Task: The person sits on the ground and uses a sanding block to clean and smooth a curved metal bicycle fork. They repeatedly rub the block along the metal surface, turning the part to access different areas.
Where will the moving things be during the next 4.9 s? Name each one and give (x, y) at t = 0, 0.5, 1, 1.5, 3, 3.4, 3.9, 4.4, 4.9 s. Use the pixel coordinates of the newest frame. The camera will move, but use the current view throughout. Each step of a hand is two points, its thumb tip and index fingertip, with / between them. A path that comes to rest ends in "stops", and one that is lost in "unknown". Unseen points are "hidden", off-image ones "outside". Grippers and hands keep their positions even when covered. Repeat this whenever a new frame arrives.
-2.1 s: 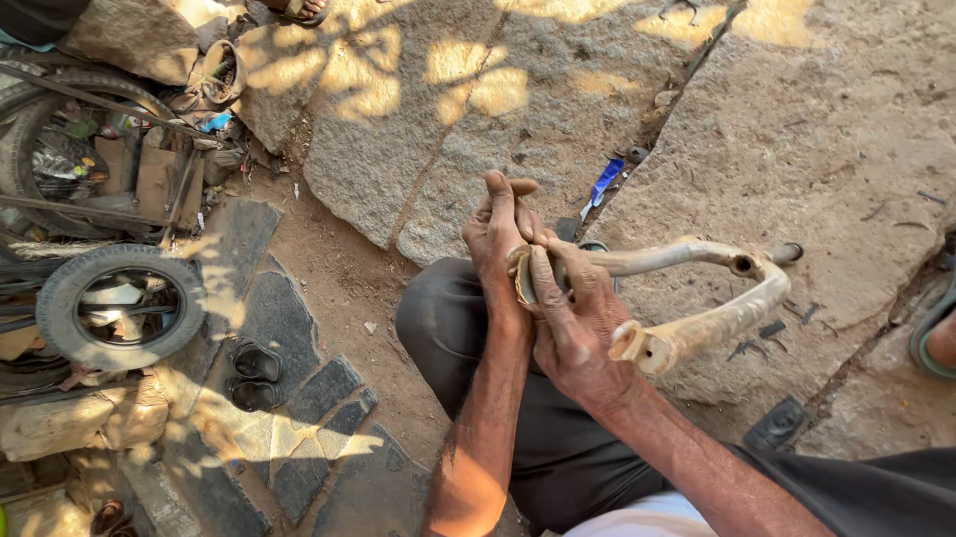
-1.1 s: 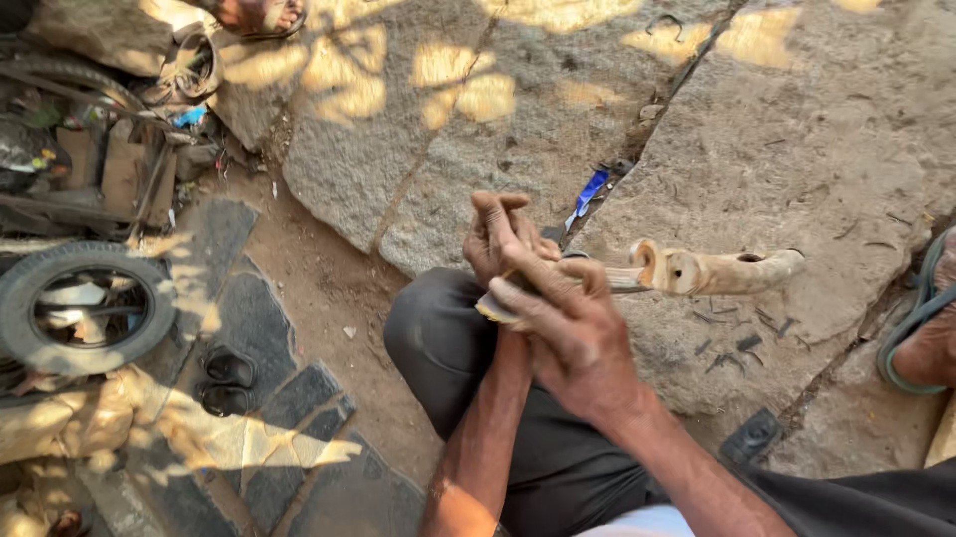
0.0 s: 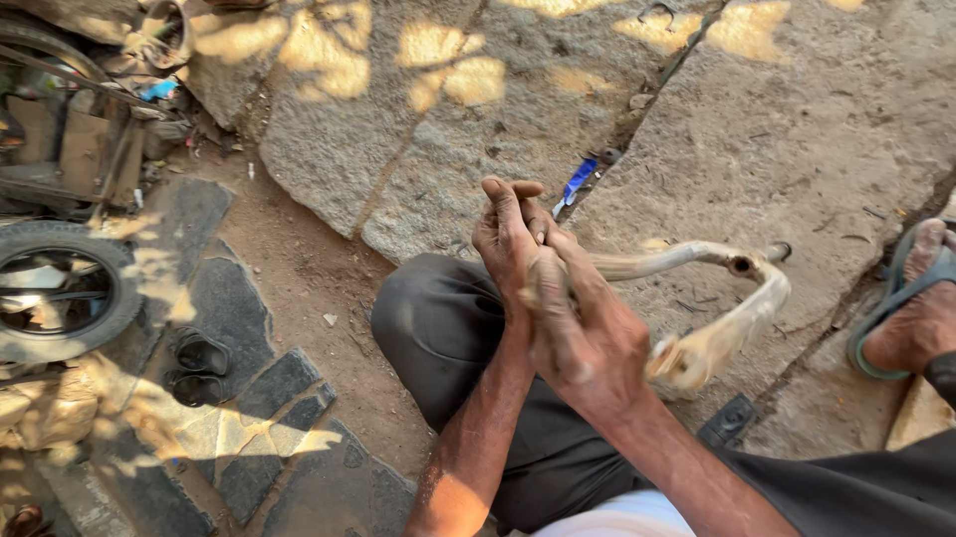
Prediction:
curved metal bicycle fork: (665, 258) (673, 256) (677, 268) (703, 159) (708, 238) (746, 218) (763, 185) (765, 189) (767, 193)
small brown sanding block: (538, 291) (624, 265) (674, 236) (646, 188) (758, 402) (792, 368) (775, 395) (730, 352) (727, 353)
left hand: (493, 187)/(539, 195) (475, 203)/(524, 210) (561, 259)/(575, 240) (655, 268)/(676, 261) (678, 347)/(685, 375) (719, 318)/(732, 344) (733, 276)/(741, 303) (736, 284)/(750, 308) (746, 281)/(762, 309)
right hand: (537, 284)/(537, 248) (625, 267)/(624, 244) (683, 225)/(669, 227) (652, 190)/(649, 190) (779, 376)/(771, 369) (799, 352)/(801, 339) (765, 396)/(766, 379) (731, 387)/(718, 345) (729, 379)/(714, 338)

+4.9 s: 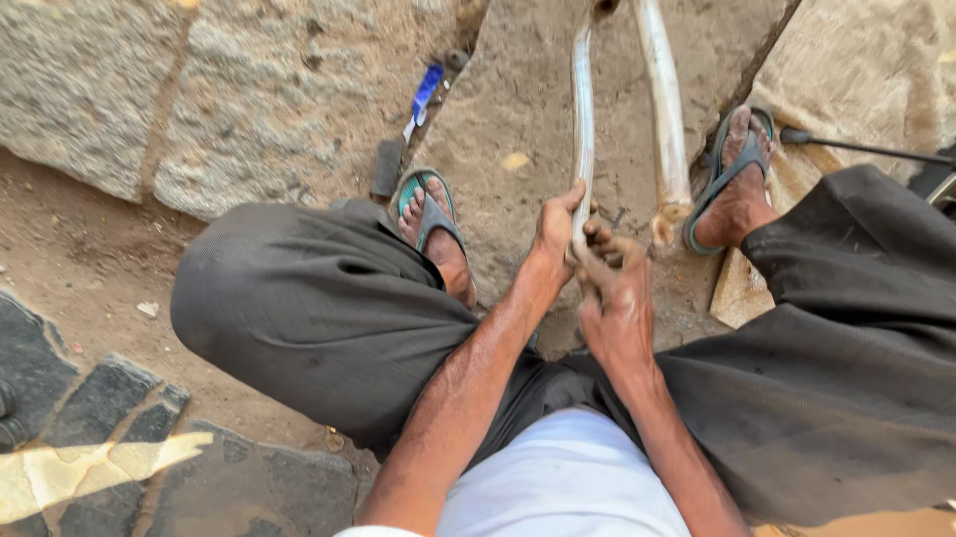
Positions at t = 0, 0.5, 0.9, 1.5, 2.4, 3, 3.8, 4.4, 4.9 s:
small brown sanding block: (584, 260) (582, 255) (592, 260) (582, 259) (590, 258) (584, 274) (588, 287) (600, 286) (599, 280)
right hand: (588, 284)/(573, 248) (602, 287)/(572, 253) (597, 280)/(580, 248) (597, 280)/(573, 249) (611, 290)/(581, 260) (577, 286)/(575, 253) (580, 285)/(586, 253) (592, 286)/(589, 264) (597, 288)/(590, 262)

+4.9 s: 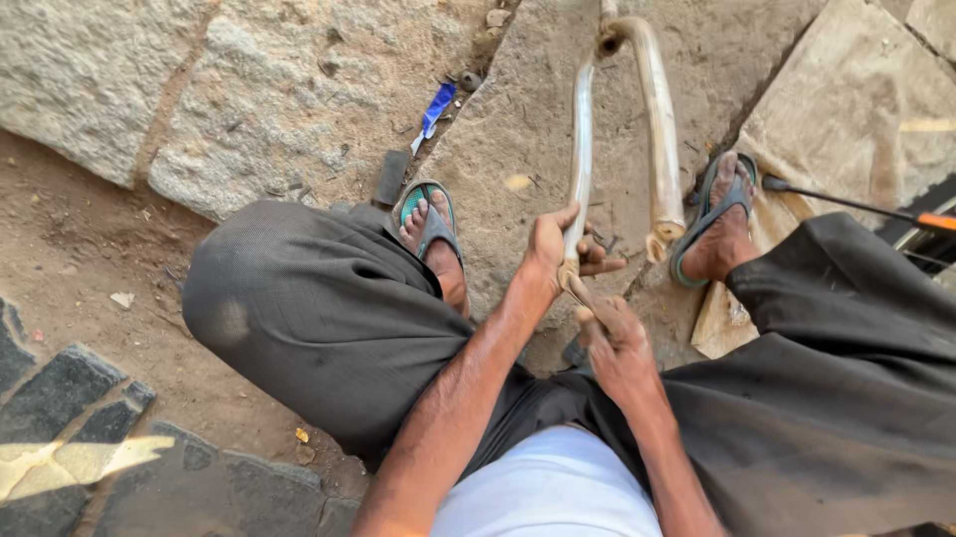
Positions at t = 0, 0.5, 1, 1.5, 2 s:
small brown sanding block: (584, 295) (573, 276) (615, 268) (578, 265) (583, 292)
right hand: (582, 302)/(577, 277) (579, 297)/(571, 275) (601, 272)/(604, 256) (581, 291)/(571, 274) (584, 299)/(569, 279)

